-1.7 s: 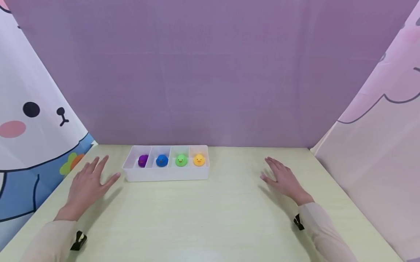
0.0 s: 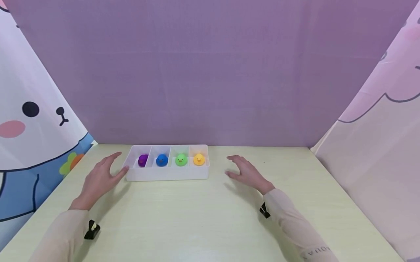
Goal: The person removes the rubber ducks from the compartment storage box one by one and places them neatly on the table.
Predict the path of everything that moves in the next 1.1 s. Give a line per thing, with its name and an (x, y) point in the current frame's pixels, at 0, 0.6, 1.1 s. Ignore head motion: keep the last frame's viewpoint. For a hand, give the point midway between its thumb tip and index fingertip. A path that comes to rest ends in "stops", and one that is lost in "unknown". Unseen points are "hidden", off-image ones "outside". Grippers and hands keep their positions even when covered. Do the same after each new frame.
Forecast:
right hand: (225, 165) (212, 163) (204, 160)

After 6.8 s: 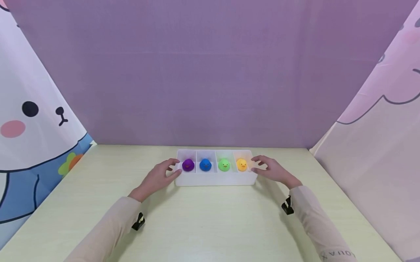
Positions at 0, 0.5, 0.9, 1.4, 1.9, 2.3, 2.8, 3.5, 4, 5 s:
yellow rubber duck: (242, 165) (242, 165) (242, 165) (242, 165) (242, 165) (242, 165) (243, 165) (242, 166) (242, 164) (246, 153)
right hand: (251, 165) (250, 159) (247, 158) (244, 159) (243, 162) (242, 164) (241, 165) (241, 165) (242, 164) (245, 154)

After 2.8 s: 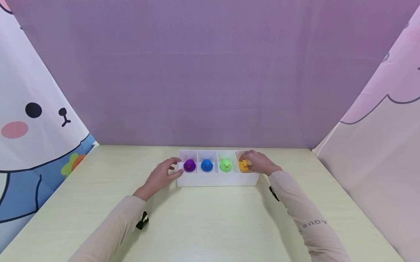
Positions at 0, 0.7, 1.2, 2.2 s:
yellow rubber duck: (244, 166) (244, 166) (244, 164) (248, 153)
right hand: (243, 165) (242, 166) (244, 165) (247, 154)

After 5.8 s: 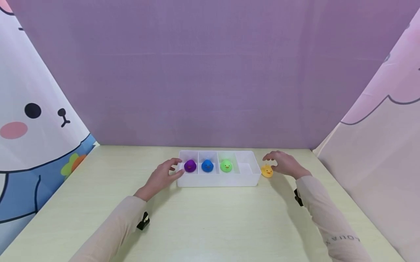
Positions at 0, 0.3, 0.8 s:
right hand: (267, 165) (265, 160) (254, 158)

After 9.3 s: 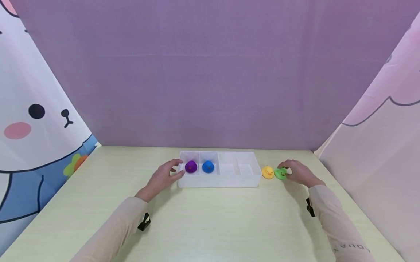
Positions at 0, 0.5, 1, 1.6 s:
right hand: (282, 173) (278, 168) (267, 165) (249, 161)

